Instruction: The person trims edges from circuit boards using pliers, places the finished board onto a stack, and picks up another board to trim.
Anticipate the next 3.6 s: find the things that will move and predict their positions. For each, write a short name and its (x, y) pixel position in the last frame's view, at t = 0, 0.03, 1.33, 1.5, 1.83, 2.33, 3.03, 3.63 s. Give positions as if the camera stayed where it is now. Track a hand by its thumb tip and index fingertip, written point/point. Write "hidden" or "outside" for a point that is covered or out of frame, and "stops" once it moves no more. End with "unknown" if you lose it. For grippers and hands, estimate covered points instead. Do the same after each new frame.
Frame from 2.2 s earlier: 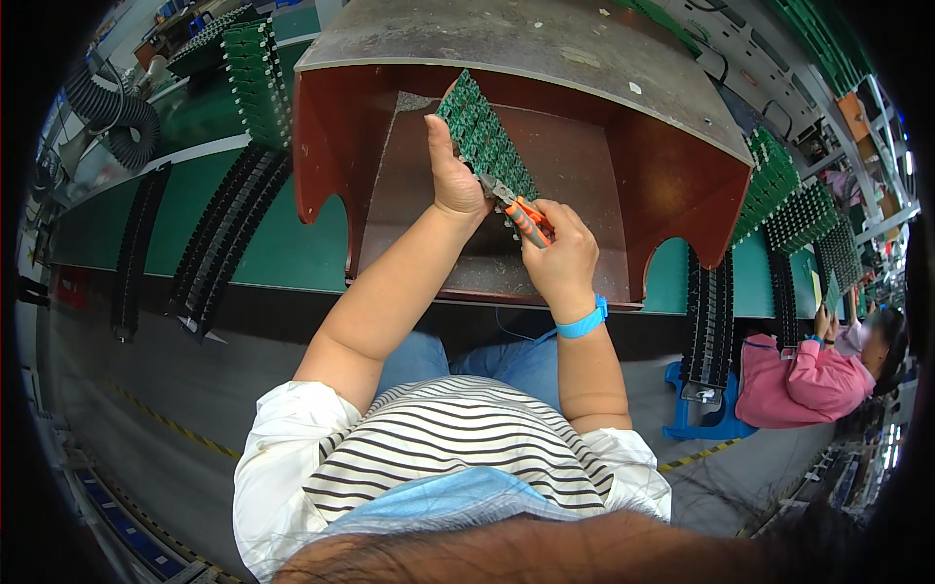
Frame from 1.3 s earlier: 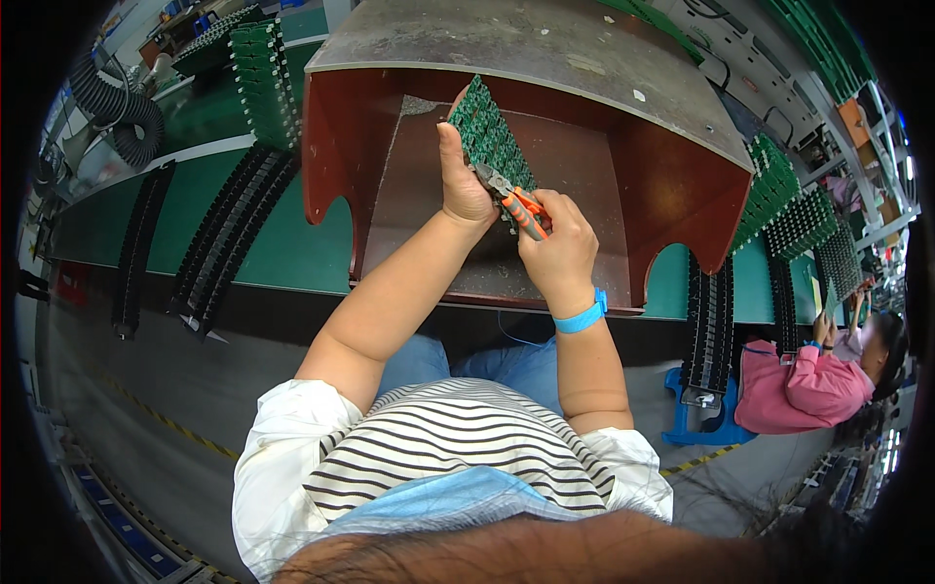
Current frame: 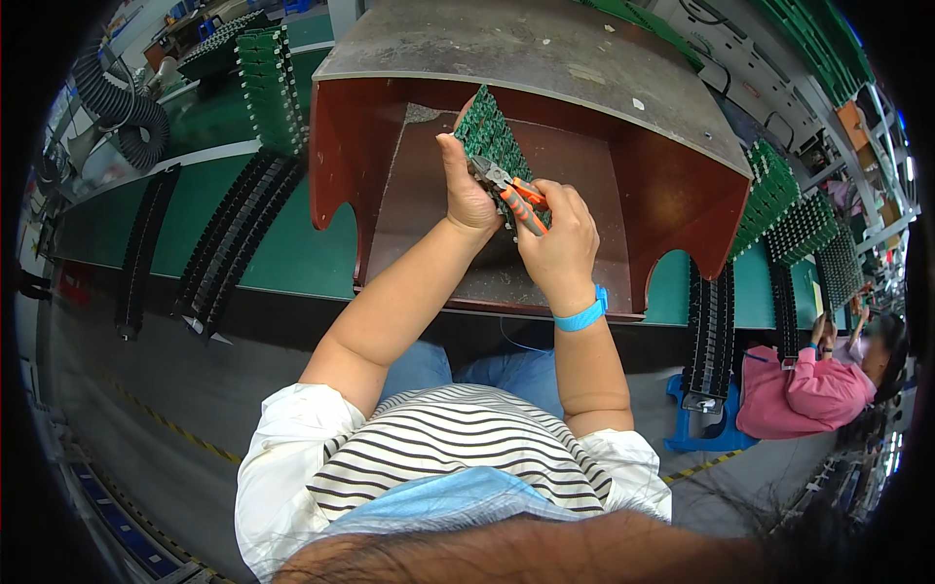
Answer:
orange-handled cutting pliers: (508, 191) (508, 191) (513, 192) (512, 192) (520, 189) (503, 172) (592, 213) hidden
green circuit board panel: (495, 147) (495, 147) (495, 147) (495, 147) (495, 148) (494, 140) (501, 174) (535, 244)
left hand: (426, 137)/(488, 113) (427, 138)/(489, 113) (429, 141)/(490, 115) (430, 140)/(491, 116) (424, 142)/(491, 117) (427, 144)/(493, 116) (426, 132)/(477, 104) (486, 134)/(563, 153)
right hand: (526, 217)/(536, 191) (525, 217)/(535, 190) (529, 219)/(533, 192) (527, 220)/(531, 193) (525, 216)/(533, 187) (516, 203)/(525, 174) (595, 237)/(609, 220) (588, 265)/(594, 231)

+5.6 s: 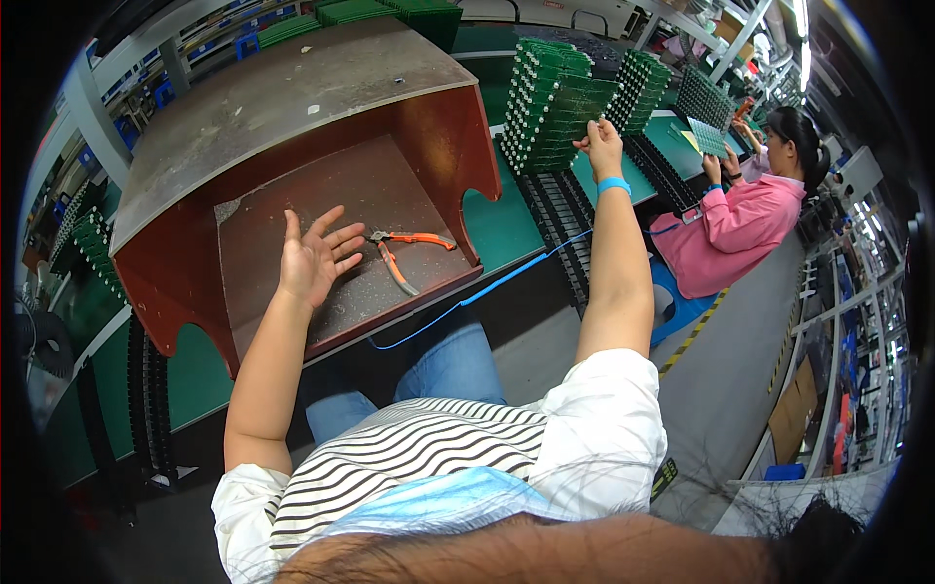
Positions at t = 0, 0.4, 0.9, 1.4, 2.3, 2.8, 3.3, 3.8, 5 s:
green circuit board panel: (570, 120) (570, 118) (560, 118) (548, 109) stops
green circuit board panel: (96, 251) (96, 251) (96, 251) (96, 251) (96, 251) (96, 251) (123, 250) (99, 289) (140, 413)
right hand: (589, 121)/(589, 116) (587, 118)/(586, 115) (579, 121)/(582, 115) (595, 114)/(605, 116) (597, 139)/(599, 144) (488, 276)/(476, 287) (371, 286)/(379, 306) (432, 330)/(345, 343) (231, 423)/(230, 428)

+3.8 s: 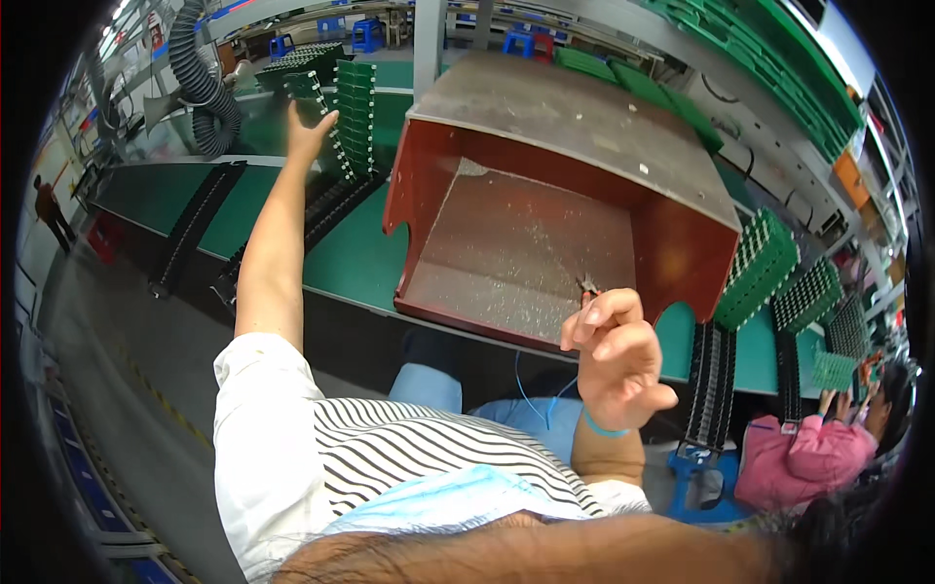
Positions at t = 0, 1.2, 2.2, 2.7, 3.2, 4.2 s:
orange-handled cutting pliers: (587, 288) (587, 288) (587, 288) (587, 288) (589, 293) (639, 278)
green circuit board panel: (317, 124) (299, 238) (236, 323) (236, 317) (408, 327) (523, 209)
green circuit board panel: hidden (298, 233) (307, 226) (326, 234) stops
left hand: (339, 113)/(301, 102) (248, 199)/(320, 176) (205, 315)/(230, 288) (181, 319)/(224, 260) (341, 287)/(437, 277) (487, 155)/(547, 163)
right hand: (673, 376)/(595, 345) (422, 324)/(397, 325) (362, 263)/(357, 259) (368, 281)/(372, 275) (569, 296)/(583, 299) (644, 297)/(637, 313)

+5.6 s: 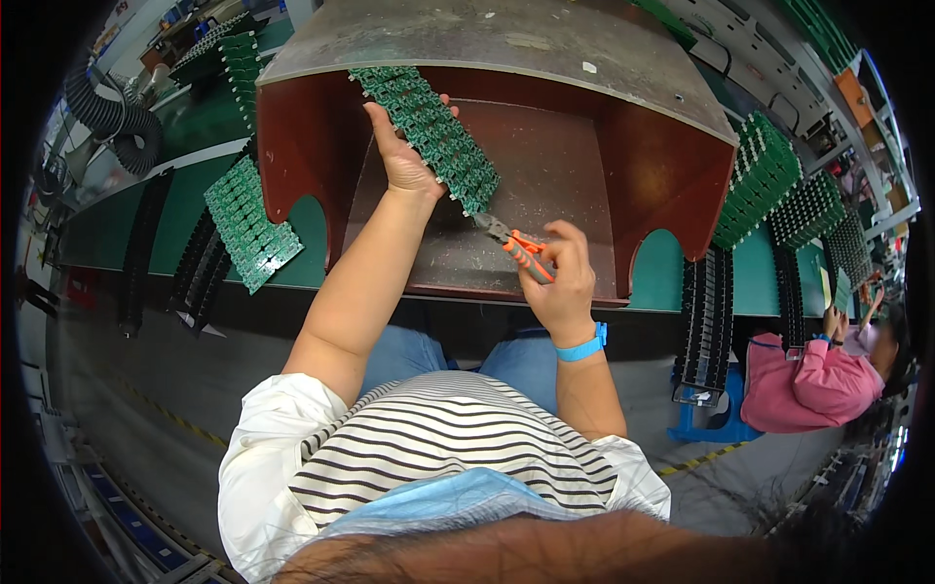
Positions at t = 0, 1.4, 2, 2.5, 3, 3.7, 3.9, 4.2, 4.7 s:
orange-handled cutting pliers: (514, 244) (500, 240) (499, 228) (501, 225) (491, 218) (492, 206) (488, 208) (488, 209) (481, 193)
left hand: (361, 108)/(420, 85) (348, 112)/(408, 77) (363, 115)/(422, 83) (366, 117)/(420, 85) (374, 118)/(427, 88) (383, 121)/(437, 93) (385, 121)/(438, 92) (385, 121)/(436, 93) (395, 124)/(446, 95)
right hand: (523, 260)/(534, 247) (521, 263)/(523, 239) (519, 248)/(521, 225) (519, 252)/(520, 229) (511, 241)/(513, 218) (510, 228)/(516, 205) (506, 228)/(511, 206) (507, 232)/(508, 210) (507, 215)/(508, 192)

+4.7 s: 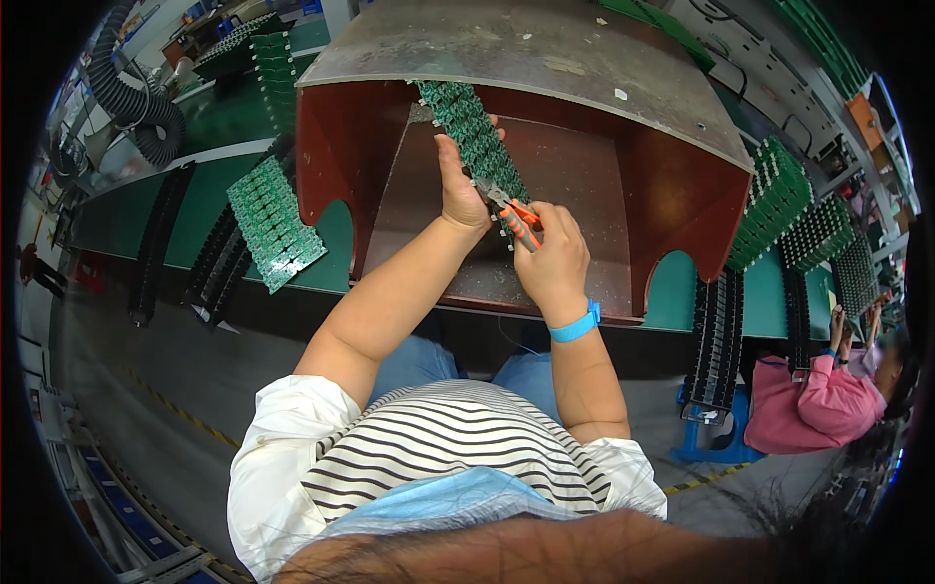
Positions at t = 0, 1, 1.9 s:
left hand: (428, 137)/(477, 111) (437, 143)/(483, 114) (394, 130)/(459, 105)

